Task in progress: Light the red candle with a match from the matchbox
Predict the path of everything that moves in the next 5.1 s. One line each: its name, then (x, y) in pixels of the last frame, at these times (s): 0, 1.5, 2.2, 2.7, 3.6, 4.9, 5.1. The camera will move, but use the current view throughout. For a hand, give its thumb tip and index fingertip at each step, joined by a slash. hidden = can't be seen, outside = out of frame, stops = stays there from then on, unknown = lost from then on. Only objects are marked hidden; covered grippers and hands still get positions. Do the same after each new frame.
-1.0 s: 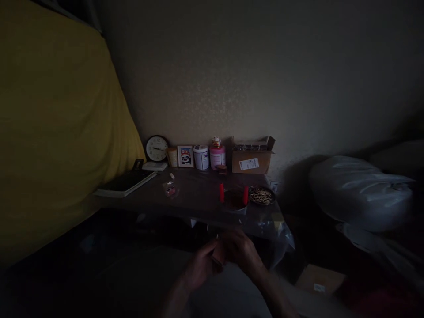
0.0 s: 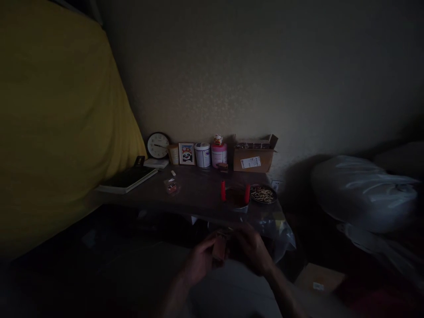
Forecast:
small brown matchbox: (219, 249) (217, 243) (214, 241) (214, 239) (215, 240) (218, 237) (218, 237)
left hand: (216, 238)/(222, 231) (212, 236)/(217, 227) (209, 232)/(214, 224) (210, 233)/(215, 226) (210, 233)/(213, 243) (214, 239)/(217, 231) (215, 239)/(217, 232)
right hand: (236, 231)/(230, 231) (231, 232)/(233, 235) (226, 239)/(227, 241) (220, 248)/(222, 251) (220, 249)/(223, 250) (234, 231)/(235, 234) (235, 230)/(235, 229)

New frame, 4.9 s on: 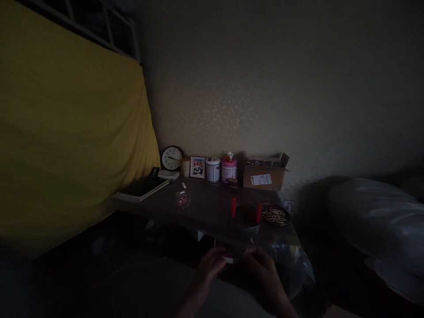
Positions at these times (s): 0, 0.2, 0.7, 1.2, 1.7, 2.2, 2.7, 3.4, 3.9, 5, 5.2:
small brown matchbox: (227, 257) (227, 258) (227, 259) (227, 259) (227, 258) (223, 254) (224, 248) (223, 247) (226, 254) (229, 259) (229, 258)
wooden match: (244, 253) (245, 249) (242, 252) hidden hidden hidden (236, 249) (252, 242) hidden hidden hidden
left hand: (224, 259)/(227, 250) (225, 259)/(226, 252) (226, 261)/(229, 254) (226, 261)/(230, 254) (225, 259)/(230, 253) (224, 254)/(227, 250) (227, 248)/(232, 240) (225, 246)/(227, 242) (227, 253)/(230, 248) (228, 259)/(233, 251) (228, 259)/(233, 251)
right hand: (245, 252)/(246, 256) (247, 252)/(245, 250) (245, 252)/(243, 255) (241, 254)/(240, 257) (241, 255)/(239, 257) (243, 248)/(242, 252) (244, 250)/(240, 248) (258, 247)/(253, 242) (250, 253)/(248, 251) (246, 263)/(240, 255) (244, 264)/(239, 254)

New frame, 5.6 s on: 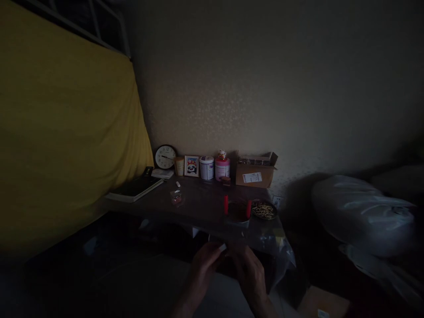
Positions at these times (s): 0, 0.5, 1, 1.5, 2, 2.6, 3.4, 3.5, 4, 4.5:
small brown matchbox: (221, 248) (220, 247) (220, 247) (207, 244) (205, 249) stops
wooden match: hidden hidden (237, 244) (241, 234) (246, 225) (241, 217) (234, 203) (234, 202) (231, 196) (228, 196)
left hand: (219, 249)/(224, 244) (219, 247)/(223, 244) (220, 245)/(223, 242) (206, 243)/(207, 242) (205, 248)/(206, 246) stops
right hand: (234, 254)/(228, 246) (238, 251)/(232, 246) (242, 248)/(236, 244) unknown

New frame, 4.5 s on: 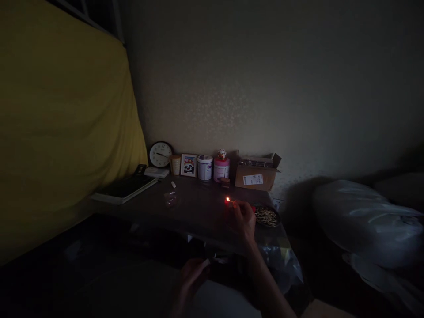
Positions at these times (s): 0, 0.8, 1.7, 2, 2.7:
wooden match: (231, 201) (231, 201) (259, 215) (250, 248) (281, 236)
right hand: (236, 203)/(234, 205) (235, 202)/(234, 204) (258, 218)/(256, 227) (260, 245)/(258, 251) (287, 239)/(288, 243)

